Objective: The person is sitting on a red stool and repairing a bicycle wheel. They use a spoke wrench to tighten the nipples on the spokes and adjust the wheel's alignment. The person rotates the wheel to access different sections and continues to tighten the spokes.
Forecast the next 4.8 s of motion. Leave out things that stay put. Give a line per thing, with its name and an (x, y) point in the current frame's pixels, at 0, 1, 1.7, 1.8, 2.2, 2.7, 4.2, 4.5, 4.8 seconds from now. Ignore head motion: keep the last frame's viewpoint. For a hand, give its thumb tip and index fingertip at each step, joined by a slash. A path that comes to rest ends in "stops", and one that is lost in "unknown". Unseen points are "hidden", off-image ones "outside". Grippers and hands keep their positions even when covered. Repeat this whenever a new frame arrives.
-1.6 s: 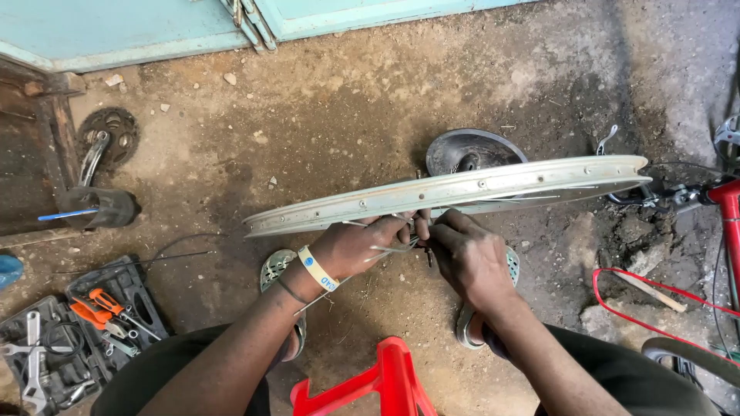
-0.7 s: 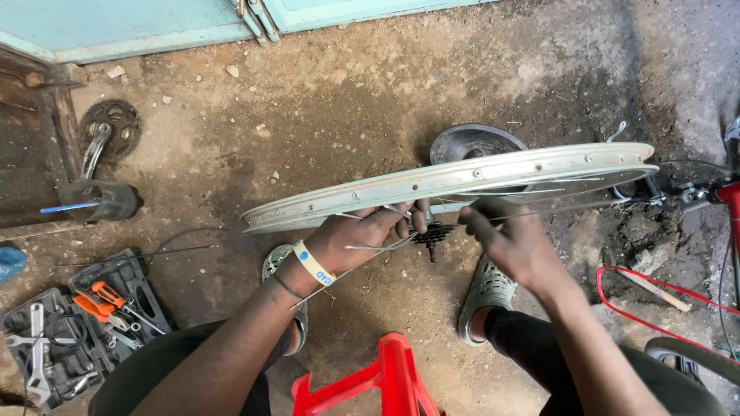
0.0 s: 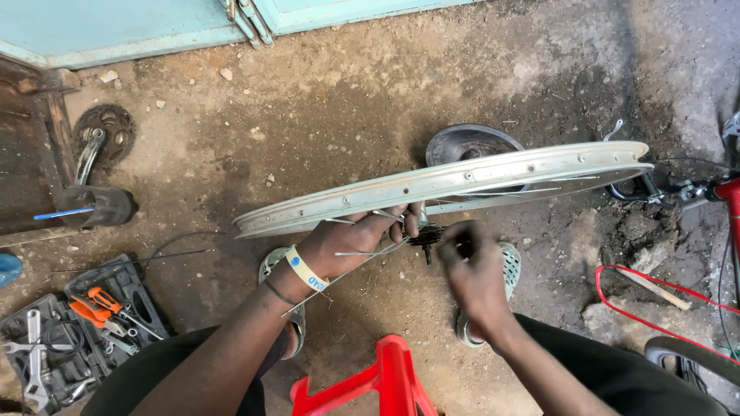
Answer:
left hand: (408, 201)/(420, 218) (415, 208)/(435, 217) (404, 202)/(416, 215) (404, 204)/(416, 216) (404, 214)/(416, 226) (412, 204)/(422, 215) (392, 221)/(414, 192) (388, 222)/(405, 177) (389, 221)/(413, 177)
right hand: (438, 249)/(440, 238) (402, 271)/(404, 271) (495, 223)/(491, 234) (482, 212)/(490, 212) (420, 229)/(419, 227) (478, 198)/(462, 231) (426, 239)/(433, 236) (412, 231)/(421, 226) (410, 229)/(416, 227)

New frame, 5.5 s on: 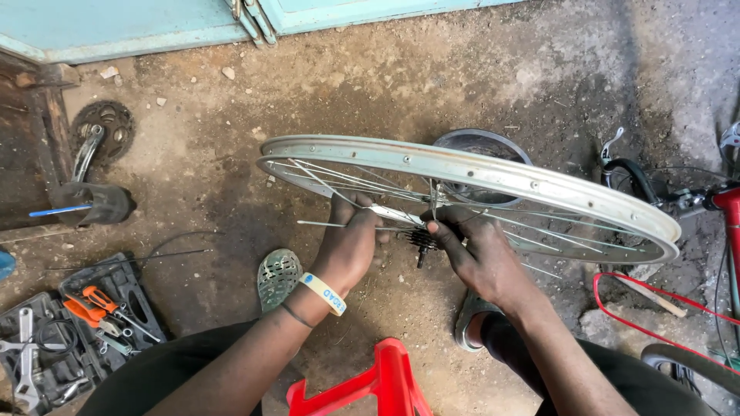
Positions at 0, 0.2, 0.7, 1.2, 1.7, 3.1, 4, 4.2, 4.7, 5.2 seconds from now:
silver spoked bicycle wheel: (442, 202) (442, 202) (437, 197) (435, 196) (432, 193) (435, 201) (436, 205) (435, 201) (428, 198) (423, 192)
left hand: (369, 217)/(369, 205) (368, 218)/(362, 209) (383, 227)/(407, 211) (410, 223)/(435, 217) (393, 216)/(406, 213) (403, 219)/(420, 193) (398, 219)/(391, 214) (378, 228)/(384, 225) (378, 203)/(392, 209) (344, 207)/(369, 207)
right hand: (431, 226)/(429, 225) (436, 225)/(430, 222) (427, 224)/(433, 217) (425, 227)/(427, 230) (447, 224)/(443, 222) (438, 221)/(431, 221) (484, 207)/(471, 226) (488, 199)/(471, 205) (475, 205)/(463, 205) (487, 196)/(471, 198)

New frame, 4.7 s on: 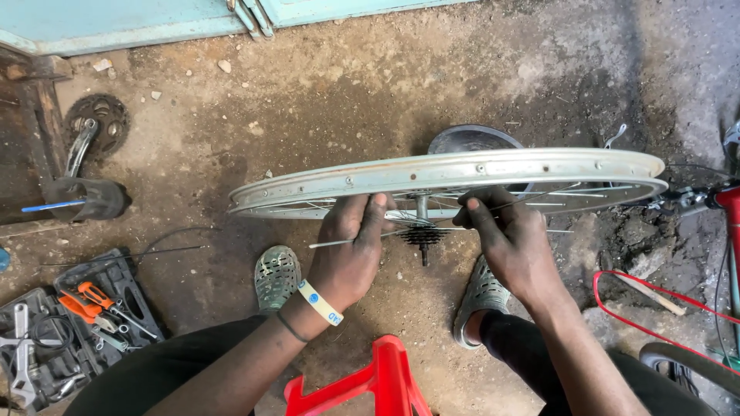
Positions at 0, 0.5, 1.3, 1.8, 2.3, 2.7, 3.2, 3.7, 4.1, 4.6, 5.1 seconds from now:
silver spoked bicycle wheel: (425, 194) (420, 188) (417, 184) (418, 178) (431, 186) (430, 198) (431, 192) (418, 190) (397, 183) (389, 180) (386, 178)
left hand: (373, 198)/(388, 205) (339, 203)/(365, 203) (323, 194)/(325, 190) (361, 192)/(370, 201) (378, 237)/(402, 246) (395, 241)/(422, 232) (417, 216)/(436, 209) (437, 203)/(438, 205) (429, 209)/(431, 213) (408, 211)/(415, 215) (400, 207)/(391, 223)
right hand: (473, 201)/(461, 201) (486, 192)/(470, 194) (504, 187)/(486, 188) (481, 191)/(463, 193) (492, 192)/(476, 196) (474, 200)/(455, 225) (463, 208)/(456, 199) (446, 207)/(449, 203) (440, 210)/(437, 204) (456, 214)/(464, 211) (527, 150)/(547, 166)

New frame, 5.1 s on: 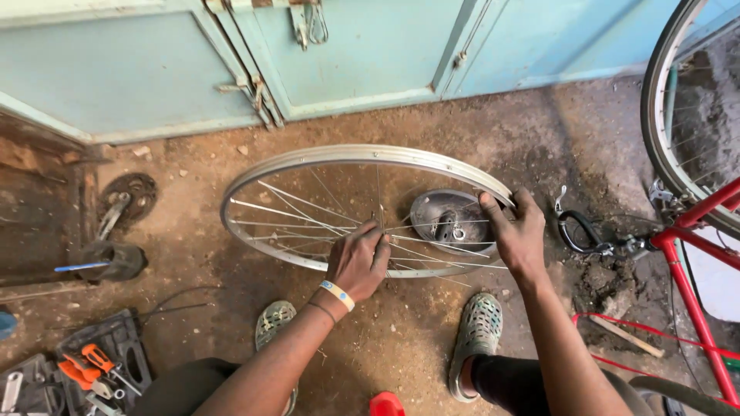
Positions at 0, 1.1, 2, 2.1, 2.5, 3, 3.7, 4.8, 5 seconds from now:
silver spoked bicycle wheel: (376, 220) (359, 204) (368, 200) (366, 204) (367, 203) (367, 203) (364, 226) stops
left hand: (386, 239)/(381, 254) (350, 189)/(363, 192) (371, 183)/(380, 202) (374, 184)/(384, 203) (371, 183)/(382, 202) (365, 184)/(376, 199) (356, 218)/(366, 228) (381, 196)/(388, 192) (383, 194)/(389, 192)
right hand: (472, 195)/(490, 207) (460, 140)/(464, 150) (478, 139)/(462, 146) (473, 139)/(459, 143) (469, 139)/(458, 145) (469, 147)/(462, 156) (432, 154)/(450, 161) (435, 165)/(451, 168) (437, 162)/(453, 168)

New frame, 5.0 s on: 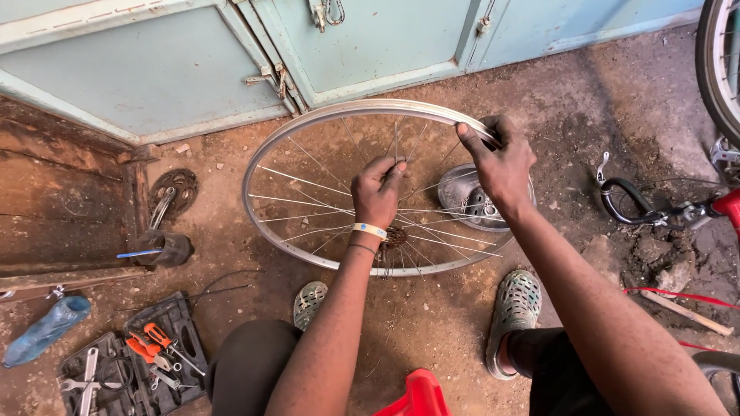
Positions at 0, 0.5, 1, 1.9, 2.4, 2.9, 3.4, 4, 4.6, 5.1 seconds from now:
silver spoked bicycle wheel: (384, 199) (385, 195) (381, 199) (406, 203) (440, 173) (446, 174) (443, 181) (419, 225) (432, 209) (418, 196)
left hand: (404, 164)/(410, 162) (392, 152)/(407, 150) (376, 156)/(378, 149) (418, 176)/(429, 177) (443, 152)/(445, 144) (445, 153)/(452, 147) (448, 163)/(454, 158) (472, 215)/(470, 200) (465, 203)/(468, 209) (451, 188)/(451, 191)
right hand: (458, 127)/(475, 134) (467, 125)/(482, 131) (455, 132)/(471, 140) (495, 219)/(495, 209) (464, 220)/(457, 203) (459, 215)/(465, 220) (492, 187)/(489, 181) (547, 166)/(552, 158) (517, 152)/(525, 154) (497, 104)/(498, 110)

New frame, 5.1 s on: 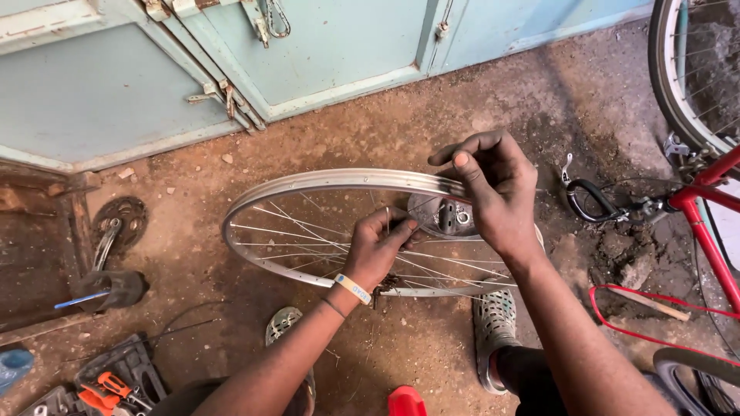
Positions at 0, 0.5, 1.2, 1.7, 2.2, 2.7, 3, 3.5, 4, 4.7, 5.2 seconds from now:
silver spoked bicycle wheel: (379, 243) (383, 254) (384, 252) (377, 250) (379, 251) (383, 249) (375, 248) (368, 244) (357, 244) stops
left hand: (415, 223)/(416, 226) (424, 227)/(425, 208) (411, 231)/(402, 207) (416, 230)/(405, 204) (414, 234)/(403, 207) (422, 227)/(405, 206) (424, 216)/(395, 203) (434, 210)/(437, 208) stops
right hand: (455, 151)/(457, 156) (434, 197)/(437, 191) (462, 229)/(456, 230) (461, 213)/(453, 216) (454, 219)/(446, 222) (456, 222)/(448, 223) (462, 211)/(453, 214) (459, 200)/(455, 202) (453, 202)/(451, 205) (456, 199)/(455, 199) (459, 199)/(457, 197)

